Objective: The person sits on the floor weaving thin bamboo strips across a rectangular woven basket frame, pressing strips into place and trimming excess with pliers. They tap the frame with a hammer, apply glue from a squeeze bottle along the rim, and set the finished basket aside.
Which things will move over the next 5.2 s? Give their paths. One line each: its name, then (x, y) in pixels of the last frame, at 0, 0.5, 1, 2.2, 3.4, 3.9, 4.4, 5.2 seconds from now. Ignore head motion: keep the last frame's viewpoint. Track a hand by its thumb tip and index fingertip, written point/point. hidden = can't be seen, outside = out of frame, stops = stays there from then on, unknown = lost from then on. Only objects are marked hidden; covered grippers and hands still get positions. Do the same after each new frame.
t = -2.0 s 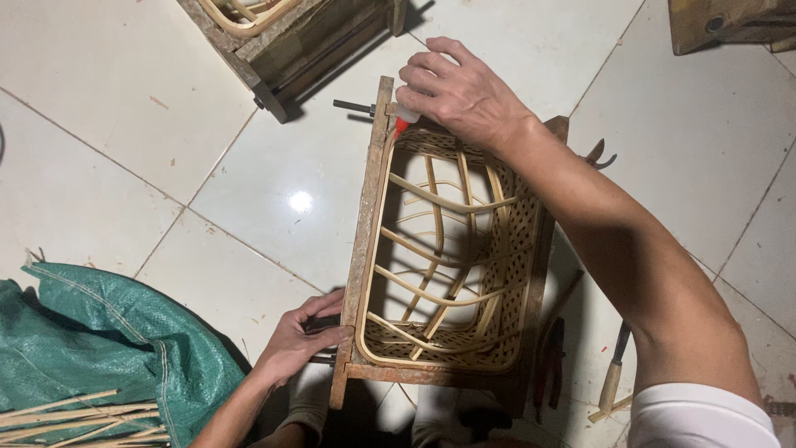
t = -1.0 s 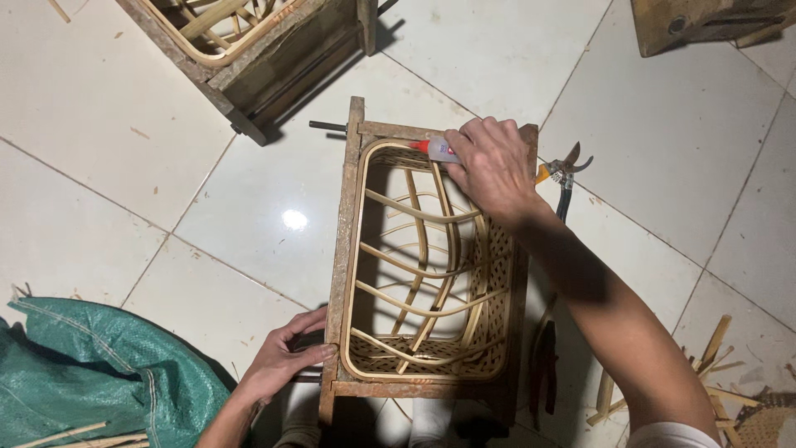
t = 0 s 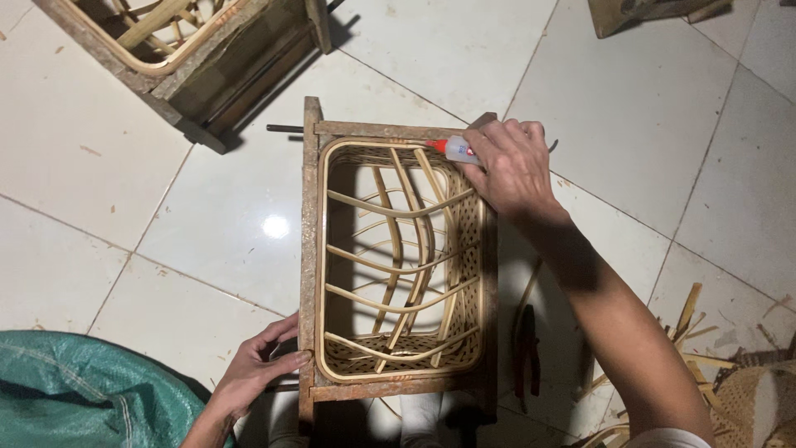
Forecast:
glue squeeze bottle with red nozzle: (458, 149) (477, 147) (450, 145) (496, 233) (492, 278) (491, 304) (489, 356) (498, 413)
left hand: (304, 356)/(299, 319) (299, 357)/(295, 321) (300, 356)/(295, 320) (283, 359)/(276, 325) (282, 355)/(278, 322) (284, 356)/(281, 320) (284, 356)/(283, 319) (288, 349)/(285, 316)
right hand: (460, 165)/(463, 133) (477, 161)/(483, 133) (460, 156)/(461, 130) (505, 227)/(484, 232) (499, 275)/(486, 284) (496, 304)/(485, 319) (495, 357)/(485, 366) (501, 415)/(490, 416)

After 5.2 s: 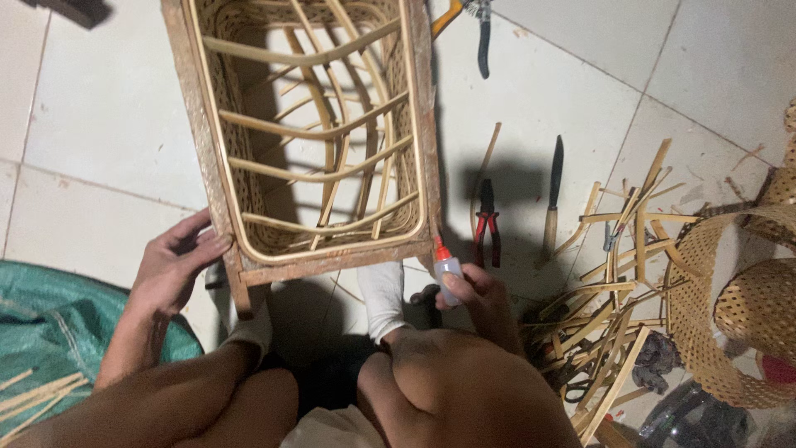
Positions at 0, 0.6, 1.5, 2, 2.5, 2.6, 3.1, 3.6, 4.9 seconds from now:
glue squeeze bottle with red nozzle: (449, 276) (460, 242) (432, 247) (411, 246) (398, 247) (387, 249) (383, 246) (320, 155) (216, 45)
left hand: (220, 243)/(215, 213) (234, 257)/(224, 223) (239, 252)/(234, 219) (243, 249)/(234, 217) (244, 247)/(236, 215) (245, 246)/(237, 214) (246, 246)/(238, 215) (230, 211)/(228, 187) (223, 165)/(223, 150)
right hand: (451, 277)/(442, 281) (463, 251)/(466, 227) (440, 257)/(436, 233) (414, 254)/(410, 234) (404, 259)/(399, 236) (396, 260)/(388, 237) (394, 265)/(385, 235) (338, 156)/(316, 131) (223, 23)/(194, 11)

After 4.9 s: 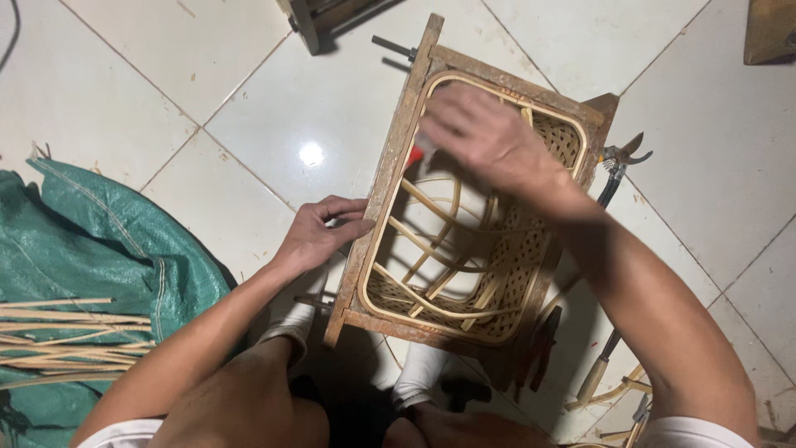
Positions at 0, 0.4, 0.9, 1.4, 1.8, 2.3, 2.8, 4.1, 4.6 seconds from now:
glue squeeze bottle with red nozzle: (424, 146) (445, 99) (535, 81) (522, 112) (546, 116) (576, 132) (606, 143) (551, 252) (540, 279)
left hand: (367, 224)/(368, 207) (355, 226)/(360, 210) (363, 219)/(366, 191) (363, 223)/(367, 190) (361, 223)/(365, 191) (351, 227)/(356, 196) (344, 227)/(344, 199) (340, 223)/(339, 197) (345, 223)/(346, 196)
right hand: (437, 132)/(424, 119) (463, 85)/(445, 71) (533, 95)/(545, 61) (525, 118)/(538, 96) (546, 122)/(558, 101) (583, 140)/(596, 118) (609, 158)/(625, 132) (557, 253)/(542, 258) (548, 278)/(532, 288)

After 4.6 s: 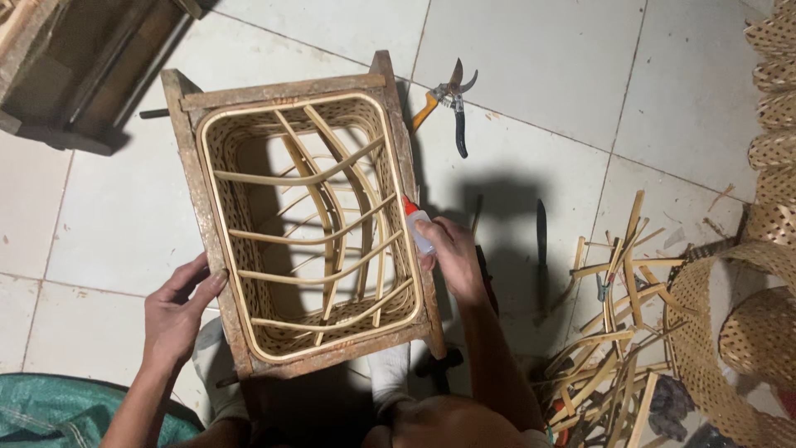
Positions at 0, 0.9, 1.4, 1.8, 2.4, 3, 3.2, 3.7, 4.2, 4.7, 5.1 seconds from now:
glue squeeze bottle with red nozzle: (419, 229) (428, 281) (436, 329) (468, 264) (377, 87) (416, 93) (393, 154) (289, 195) (238, 150) (221, 124) (211, 88)
left hand: (220, 280)/(212, 254) (219, 277)/(212, 257) (220, 278)/(212, 257) (218, 271)/(216, 255) (233, 261)/(211, 230) (211, 275)/(214, 259) (208, 321)/(214, 309) (206, 357)/(181, 342) (221, 366)/(193, 346) (218, 365)/(194, 348) (205, 373)/(180, 358)
right hand: (423, 225)/(419, 240) (433, 281)/(427, 293) (442, 330)/(435, 337) (454, 277)/(461, 270) (382, 97)/(379, 65) (402, 109)/(404, 78) (391, 169)/(388, 141) (298, 198)/(273, 182) (244, 140)/(215, 129) (222, 104)/(198, 103) (207, 59)/(185, 59)

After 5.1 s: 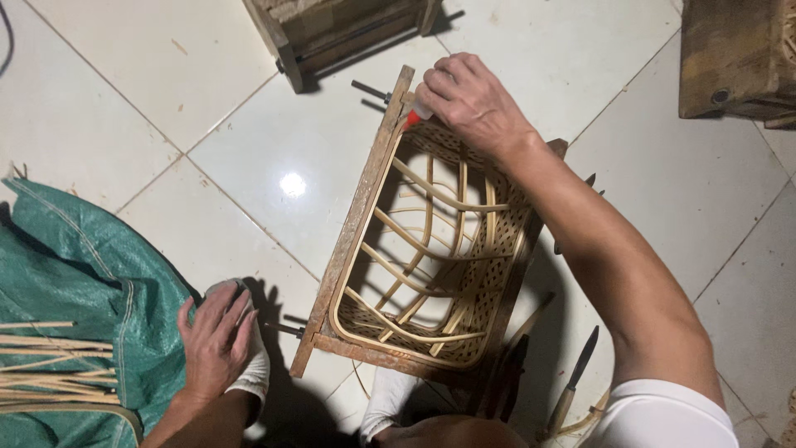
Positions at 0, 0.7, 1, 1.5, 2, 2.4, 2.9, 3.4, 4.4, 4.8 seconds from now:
glue squeeze bottle with red nozzle: (422, 109) (598, 379) (552, 416) (549, 398) stops
woven basket in wooden clamp frame: (429, 236) (429, 236) (431, 256) (426, 240) (426, 235) (430, 235) (442, 257) (429, 271) (331, 167) (313, 181)
woven basket in darker wooden clamp frame: (342, 22) (342, 22) (342, 22) (342, 22) (342, 22) (342, 22) outside outside outside outside
left hand: (252, 319)/(244, 294) (292, 390)/(289, 323) (301, 375)/(292, 307) (293, 330)/(285, 292) (291, 327)/(285, 286) (285, 325)/(298, 257) outside outside (137, 75)/(95, 63) (181, 197)/(159, 177)
right hand: (437, 90)/(423, 82) (573, 354)/(580, 352) (544, 385)/(551, 387) (554, 413)/(552, 402) (500, 329)/(493, 301) (511, 328)/(500, 310) (519, 329)/(514, 316) (509, 356)/(490, 339) (500, 228)/(517, 208) (432, 264)/(434, 252)

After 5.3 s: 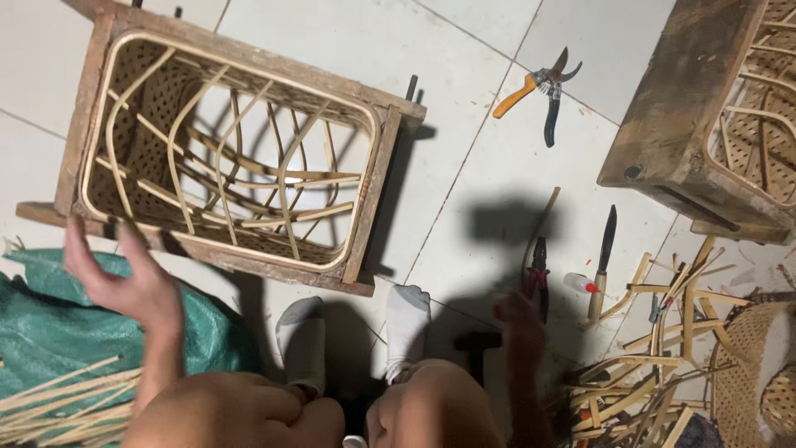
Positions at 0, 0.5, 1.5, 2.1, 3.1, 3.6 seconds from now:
glue squeeze bottle with red nozzle: (578, 284) (585, 295) (416, 146) (395, 158) (409, 127) (502, 200)
woven basket in wooden clamp frame: (230, 149) (262, 176) (269, 137) (247, 149) (236, 146) (255, 129)
left hand: (122, 226)/(69, 216) (202, 267)/(186, 251) (276, 230)/(224, 203) (257, 244)/(207, 227) (247, 246)/(208, 216) (261, 222)/(215, 204)
right hand: (502, 301)/(505, 290) (583, 286)/(603, 285) (436, 152)/(412, 133) (408, 154)/(395, 146) (420, 114)/(410, 109) (480, 196)/(501, 184)

